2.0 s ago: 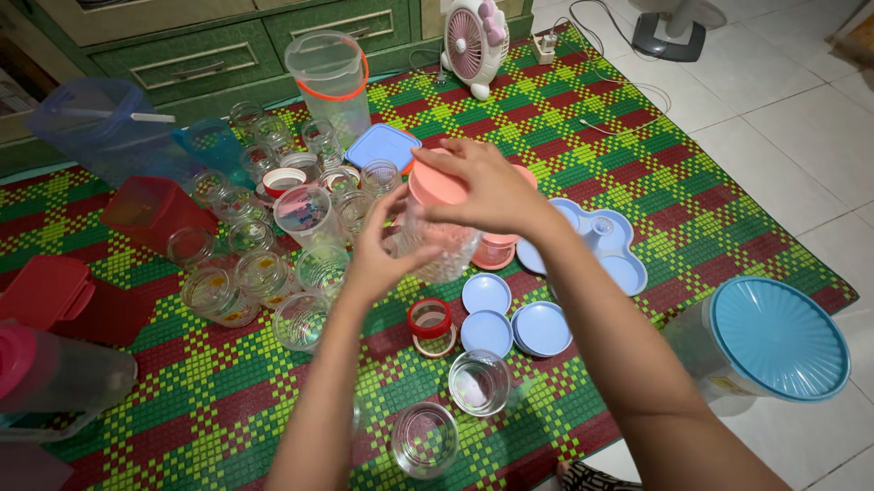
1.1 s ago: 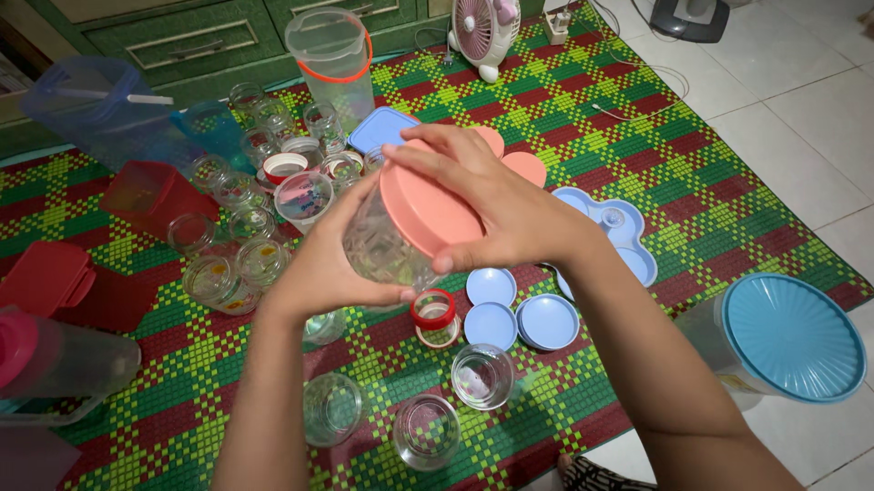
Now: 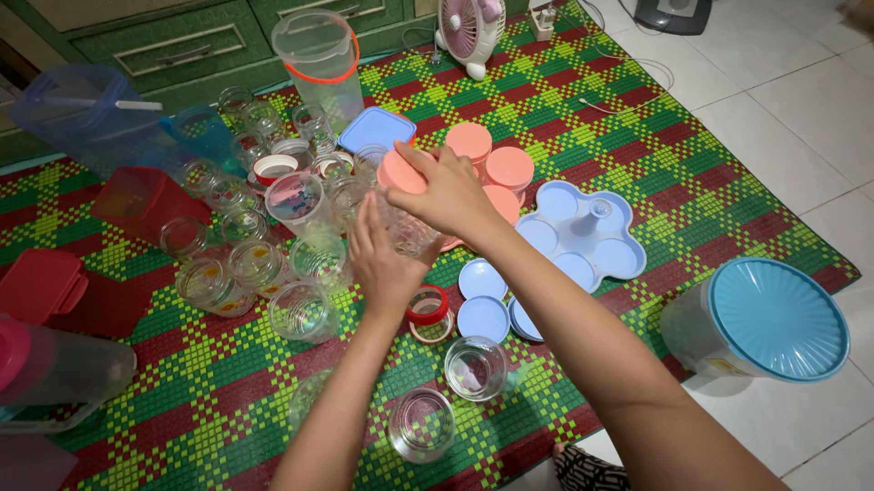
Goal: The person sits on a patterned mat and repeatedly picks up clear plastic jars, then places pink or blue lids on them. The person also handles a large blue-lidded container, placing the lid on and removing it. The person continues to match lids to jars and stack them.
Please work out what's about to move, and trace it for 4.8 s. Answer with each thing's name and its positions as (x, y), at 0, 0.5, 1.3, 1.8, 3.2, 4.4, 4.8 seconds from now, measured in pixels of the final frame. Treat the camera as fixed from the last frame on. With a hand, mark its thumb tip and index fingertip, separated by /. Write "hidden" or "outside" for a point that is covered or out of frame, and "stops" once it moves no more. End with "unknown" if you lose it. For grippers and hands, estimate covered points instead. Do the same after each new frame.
clear textured jar (pink-lid set): (408, 218) (401, 251) (391, 196) (424, 230) (427, 238) (382, 240) (400, 216)
salmon pink round lid: (408, 173) (406, 208) (395, 143) (426, 176) (420, 196) (393, 178) (398, 168)
left hand: (443, 234)/(370, 191) (408, 296)/(390, 186) (436, 216)/(350, 160) (426, 253)/(394, 188) (462, 254)/(389, 207) (400, 278)/(361, 158) (446, 230)/(364, 186)
right hand: (387, 198)/(397, 142) (430, 261)/(369, 188) (374, 196)/(374, 106) (427, 219)/(400, 156) (397, 224)/(407, 171) (391, 240)/(360, 143) (379, 206)/(390, 139)

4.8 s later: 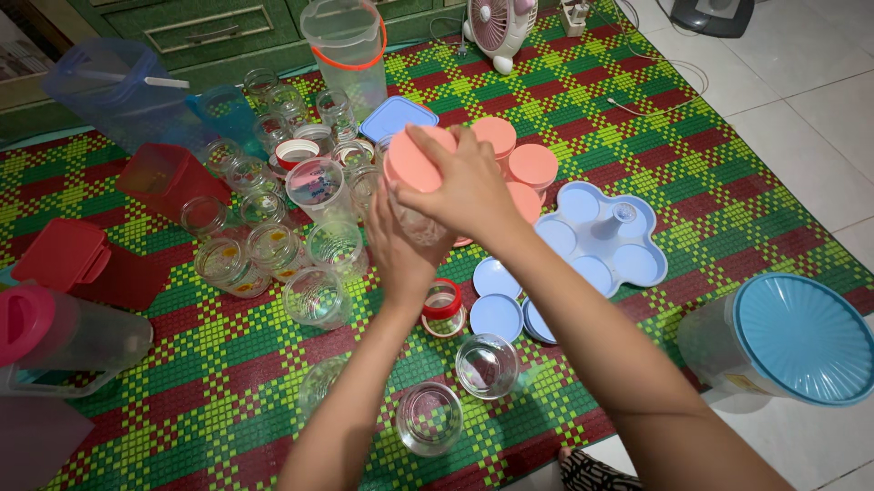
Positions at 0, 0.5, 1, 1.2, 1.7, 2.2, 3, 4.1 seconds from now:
clear textured jar (pink-lid set): (419, 207) (429, 244) (416, 267) (415, 260) (423, 185) (422, 190) (414, 181) (409, 184)
salmon pink round lid: (419, 158) (442, 173) (418, 202) (418, 190) (424, 138) (443, 144) (433, 142) (430, 152)
left hand: (464, 224)/(384, 175) (388, 219)/(406, 162) (392, 279)/(413, 175) (405, 281)/(405, 166) (462, 192)/(391, 146) (439, 227)/(372, 136) (448, 194)/(392, 145) (446, 219)/(393, 115)
right hand: (399, 196)/(413, 128) (453, 221)/(414, 148) (428, 260)/(378, 168) (426, 249)/(375, 163) (399, 179)/(411, 111) (440, 198)/(419, 131) (402, 179)/(411, 96) (416, 231)/(394, 135)

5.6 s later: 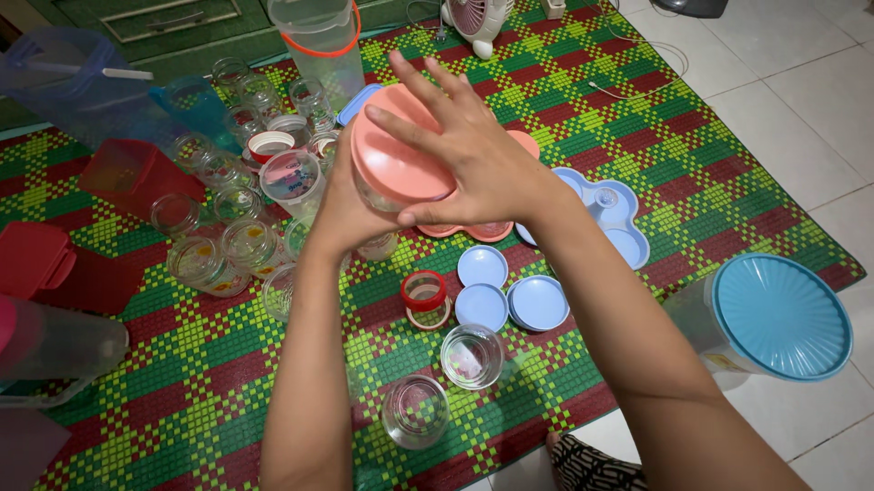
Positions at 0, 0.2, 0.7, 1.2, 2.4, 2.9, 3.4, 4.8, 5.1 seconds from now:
clear textured jar (pink-lid set): (385, 184) (383, 188) (398, 183) (388, 177) (400, 199) (415, 232) (369, 218) (369, 212) (364, 164)
salmon pink round lid: (404, 145) (401, 149) (410, 145) (418, 139) (409, 152) (422, 172) (388, 183) (388, 161) (386, 119)
left hand: (428, 215)/(370, 106) (421, 229)/(365, 116) (427, 196)/(373, 144) (423, 216)/(349, 134) (437, 198)/(365, 167) (421, 258)/(398, 155) (402, 265)/(361, 146) (394, 258)/(360, 126) (407, 214)/(342, 107)
right hand: (398, 224)/(366, 119) (393, 232)/(357, 134) (379, 168)/(394, 103) (410, 194)/(394, 106) (379, 180)/(396, 112) (423, 222)/(386, 132) (389, 245)/(340, 155) (396, 236)/(350, 130) (378, 186)/(359, 79)

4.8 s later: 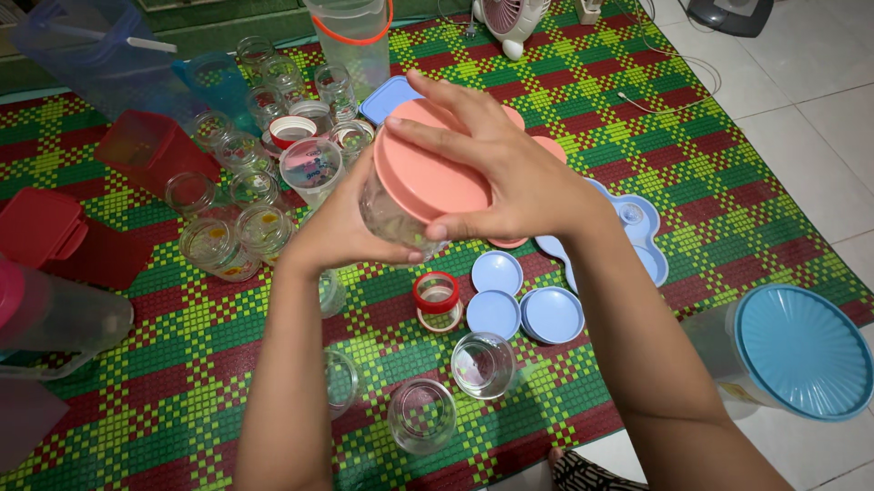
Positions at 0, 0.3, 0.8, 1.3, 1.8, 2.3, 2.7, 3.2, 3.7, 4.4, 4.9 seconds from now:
clear textured jar (pink-lid set): (403, 211) (399, 160) (416, 132) (385, 134) (378, 146) (399, 127) (417, 151) (443, 125) (448, 154) (452, 165) (452, 165)
salmon pink round lid: (432, 161) (430, 117) (424, 91) (388, 102) (379, 116) (403, 94) (425, 123) (455, 108) (456, 134) (454, 143) (454, 143)
clear textured jar (blue-lid set): (322, 291) (322, 291) (322, 291) (322, 291) (322, 291) (322, 291) (322, 291) (322, 291) (322, 291) (302, 287) (363, 303)
left hand: (422, 261)/(399, 121) (437, 215)/(381, 99) (449, 146)/(383, 82) (424, 139)/(351, 109) (415, 146)/(340, 121) (432, 134)/(344, 85) (447, 161)/(384, 102) (422, 178)/(403, 130) (409, 246)/(396, 189) (360, 269)/(321, 261) (352, 299)/(347, 289)
right hand: (430, 239)/(396, 125) (414, 184)/(407, 72) (402, 122)/(415, 61) (446, 160)/(452, 160) (447, 137)/(448, 133) (458, 260)/(457, 256) (476, 202)/(479, 174) (448, 145)/(448, 77) (438, 163)/(458, 116) (458, 205)/(462, 184) (431, 309)/(414, 231)

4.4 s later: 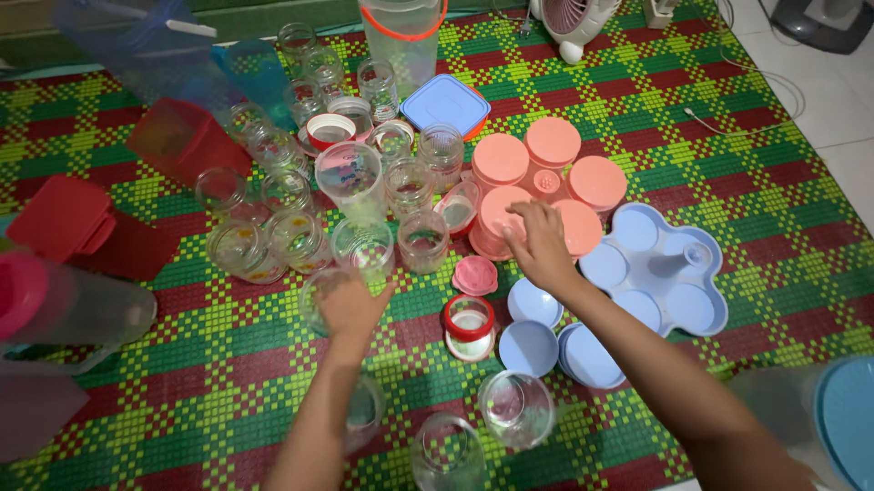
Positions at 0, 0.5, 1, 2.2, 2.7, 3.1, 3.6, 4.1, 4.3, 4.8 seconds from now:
clear textured jar (blue-lid set): (332, 299) (397, 335) (513, 190) (487, 266) (516, 288) (493, 258) (484, 252) (478, 267) (481, 277) (478, 276)
light blue round lid: (529, 348) (529, 348) (529, 348) (523, 255) (537, 257) (576, 219) (635, 194) (558, 256) (531, 265) (517, 266)
left hand: (393, 286)/(353, 274) (386, 327)/(381, 314) (528, 193)/(452, 131) (489, 306)/(471, 202) (496, 320)/(497, 214) (496, 304)/(459, 182) (494, 300)/(432, 191) (489, 316)/(445, 189) (500, 326)/(456, 192) (501, 314)/(463, 198)
right hand: (508, 232)/(515, 209) (472, 352)/(461, 263) (568, 195)/(526, 147) (538, 248)/(520, 241) (591, 207)/(512, 207) (639, 197)/(562, 180) (674, 191)/(628, 113) (516, 315)/(520, 171) (501, 324)/(495, 190) (484, 329)/(467, 207)

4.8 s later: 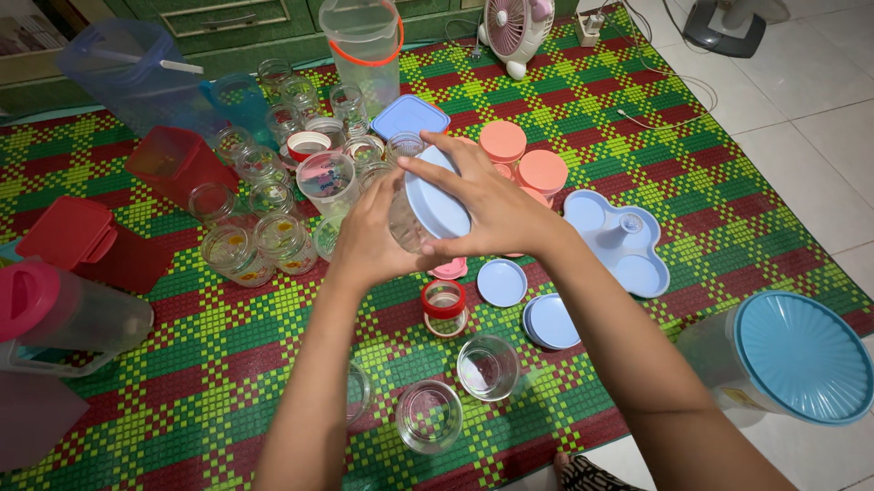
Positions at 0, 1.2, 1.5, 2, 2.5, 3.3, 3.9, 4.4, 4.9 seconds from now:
clear textured jar (blue-lid set): (417, 211) (427, 227) (416, 237) (422, 212) (416, 225) (419, 222) (399, 251) (428, 229) (426, 211)
light blue round lid: (438, 192) (428, 188) (417, 212) (423, 172) (427, 199) (431, 195) (425, 232) (432, 196) (454, 169)
left hand: (446, 253)/(404, 163) (434, 271)/(420, 164) (446, 270)/(423, 185) (457, 222)/(390, 190) (449, 256)/(397, 173) (446, 262)/(405, 165) (413, 307)/(422, 171) (468, 230)/(420, 185) (434, 254)/(409, 148)
right hand: (429, 256)/(402, 159) (421, 251)/(372, 168) (411, 269)/(371, 191) (389, 187)/(429, 132) (424, 247)/(403, 158) (418, 226)/(411, 142) (410, 318)/(368, 208) (402, 226)/(405, 168) (439, 222)/(420, 139)

